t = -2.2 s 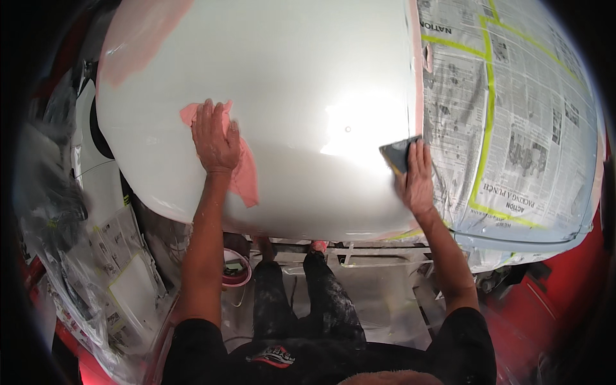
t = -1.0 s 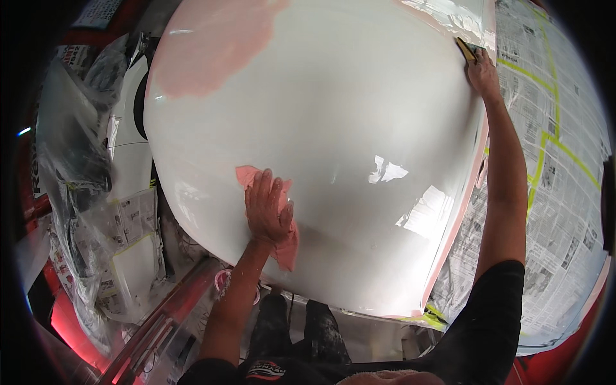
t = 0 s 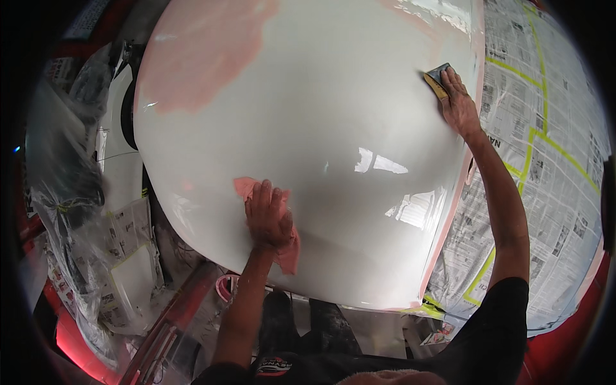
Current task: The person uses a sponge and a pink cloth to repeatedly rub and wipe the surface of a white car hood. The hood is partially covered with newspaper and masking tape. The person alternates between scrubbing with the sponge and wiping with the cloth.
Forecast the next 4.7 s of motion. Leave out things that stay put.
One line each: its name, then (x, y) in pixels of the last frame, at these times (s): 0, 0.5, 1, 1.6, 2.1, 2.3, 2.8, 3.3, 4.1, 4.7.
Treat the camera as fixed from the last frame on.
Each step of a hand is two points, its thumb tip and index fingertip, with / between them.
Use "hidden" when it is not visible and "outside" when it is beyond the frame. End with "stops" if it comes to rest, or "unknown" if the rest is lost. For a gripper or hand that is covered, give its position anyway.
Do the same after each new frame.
yellow and dark gray sanding sponge: (439, 82) (399, 189) (413, 97) (444, 85) (419, 63) (438, 51) (435, 38) (346, 86) (306, 111) (319, 166)
left hand: (289, 212)/(277, 189) (290, 209)/(280, 186) (293, 207)/(282, 184) (291, 207)/(282, 184) (294, 207)/(284, 185) (294, 208)/(285, 186) (297, 208)/(288, 186) (299, 207)/(290, 186) (300, 205)/(292, 184) (290, 201)/(285, 181)
right hand: (444, 85)/(444, 65) (406, 195)/(407, 164) (418, 111)/(420, 84) (440, 87)/(445, 70) (420, 67)/(423, 49) (431, 60)/(432, 45) (436, 46)/(434, 30) (354, 89)/(340, 63) (323, 124)/(308, 97) (330, 182)/(326, 154)

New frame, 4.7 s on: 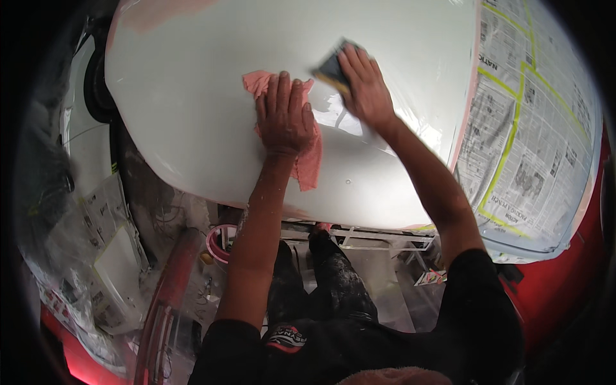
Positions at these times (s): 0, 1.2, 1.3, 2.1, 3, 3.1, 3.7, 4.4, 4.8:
pink cloth: (294, 125) (291, 134) (293, 133) (284, 134) (278, 124) (276, 124) (274, 119) (271, 123) (277, 124)
yellow and dark gray sanding sponge: (336, 69) (424, 199) (439, 160) (421, 208) (406, 212) (386, 216) (366, 223) (383, 218) (384, 219)
left hand: (308, 103)/(302, 81) (298, 95)/(293, 75) (301, 93)/(294, 72) (300, 93)/(290, 70) (301, 86)/(289, 68) (299, 85)/(288, 66) (304, 83)/(290, 68) (303, 83)/(288, 66) (302, 87)/(291, 70)
right hand: (347, 87)/(346, 55) (423, 201)/(441, 188) (436, 166)/(452, 155) (417, 206)/(434, 196) (387, 217)/(414, 216) (375, 219)/(404, 218) (357, 222)/(377, 224) (372, 223)/(400, 221) (378, 219)/(405, 218)

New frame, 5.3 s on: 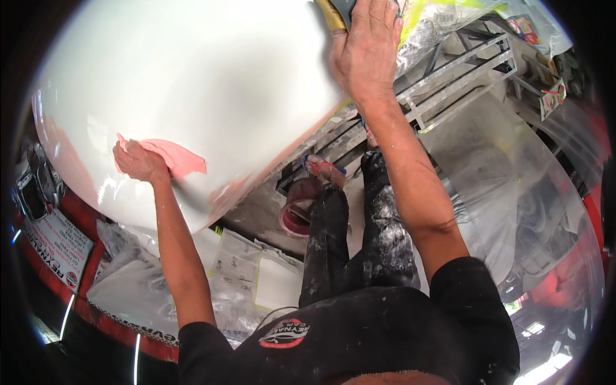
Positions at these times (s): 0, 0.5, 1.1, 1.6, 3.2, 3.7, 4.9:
pink cloth: (167, 157) (167, 159) (165, 158) (166, 156) (248, 93) (211, 202) (177, 201)
yellow and dark gray sanding sponge: (345, 12) (296, 129) (311, 71) (352, 8) (427, 99) (363, 71) (229, 216)
left hand: (129, 143)/(127, 140) (129, 143)/(125, 139) (130, 140)/(125, 138) (131, 142)/(128, 140) (268, 45)/(228, 29) (224, 161)/(210, 155) (236, 218)/(188, 227)
right hand: (342, 41)/(364, 0) (298, 134)/(313, 91) (319, 81)/(334, 39) (347, 41)/(368, 1) (432, 107)/(428, 124) (377, 76)/(358, 73) (203, 208)/(216, 196)

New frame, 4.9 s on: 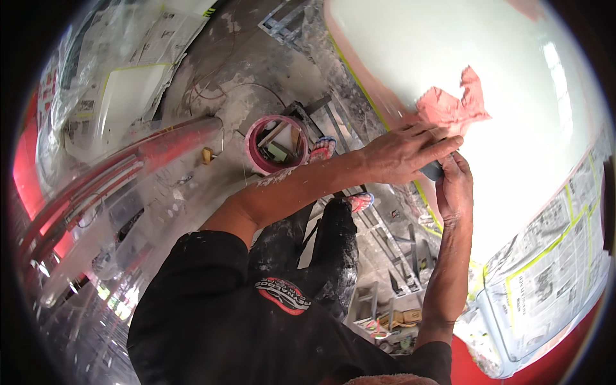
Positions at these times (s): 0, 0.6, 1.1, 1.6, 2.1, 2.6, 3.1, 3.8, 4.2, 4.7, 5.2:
pink cloth: (454, 106) (459, 118) (463, 117) (465, 116) (465, 118) (464, 118) (464, 108) (462, 112) stops
yellow and dark gray sanding sponge: (434, 169) (372, 74) (345, 11) outside outside outside outside (357, 8) (349, 23) (395, 110) (427, 162)
left hand: (428, 172)/(457, 136) (385, 86)/(370, 57) (351, 15)/(346, 3) outside outside outside outside (359, 11)/outside (358, 31)/(347, 16) (401, 112)/(382, 88) (422, 159)/(427, 138)
right hand: (448, 145)/(436, 144) (456, 85)/(482, 74) (457, 94)/(480, 84) (456, 100)/(481, 90) (453, 106)/(478, 93) (451, 109)/(478, 101) (449, 101)/(475, 90) (453, 99)/(479, 89) (453, 96)/(478, 85) (452, 88)/(477, 78) (451, 82)/(476, 73)

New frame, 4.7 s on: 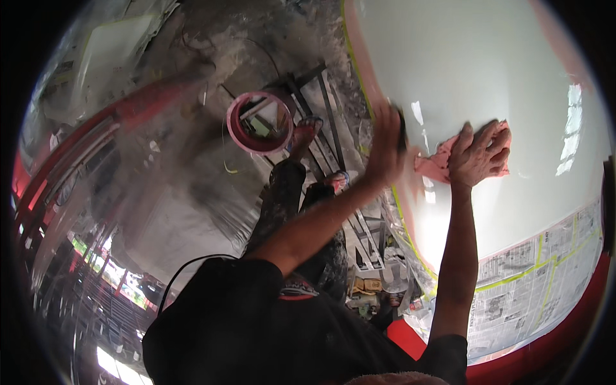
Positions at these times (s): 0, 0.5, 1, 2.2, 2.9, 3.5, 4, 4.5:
pink cloth: (463, 156) (467, 153) (466, 157) (459, 210) (462, 216) (462, 212) (461, 219) (463, 214)
yellow and dark gray sanding sponge: (398, 130) (414, 187) (412, 192) (404, 112) (401, 109) (398, 78) (395, 52) (454, 97)
left hand: (404, 133)/(391, 103) (411, 181)/(422, 165) (412, 191)/(422, 176) (414, 130)/(410, 106) (404, 122)/(388, 97) (397, 85)/(381, 60) (397, 71)/(393, 49) (440, 106)/(456, 94)
right hand: (466, 124)/(496, 122) (468, 118)/(497, 118) (472, 132)/(494, 122) (471, 191)/(491, 184) (474, 195)/(495, 188) (474, 192)/(495, 186) (474, 200)/(493, 193) (467, 196)/(486, 189)

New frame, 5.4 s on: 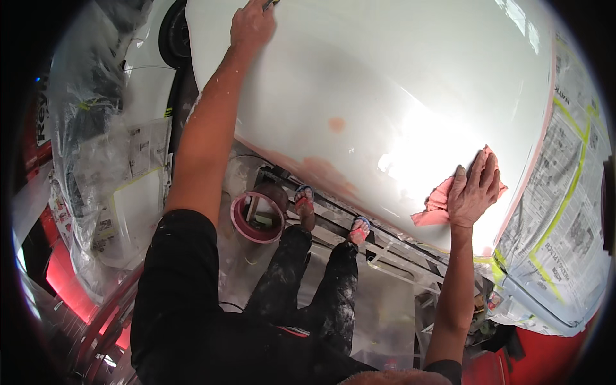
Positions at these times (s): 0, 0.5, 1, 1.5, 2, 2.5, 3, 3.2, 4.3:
yellow and dark gray sanding sponge: (270, 4) outside outside outside hidden hidden hidden (319, 22) (471, 87)
left hand: (277, 12)/(285, 5) (301, 8)/outside (285, 8)/outside outside outside outside (250, 11)/(250, 12) (303, 31)/(314, 21) (463, 93)/(478, 84)

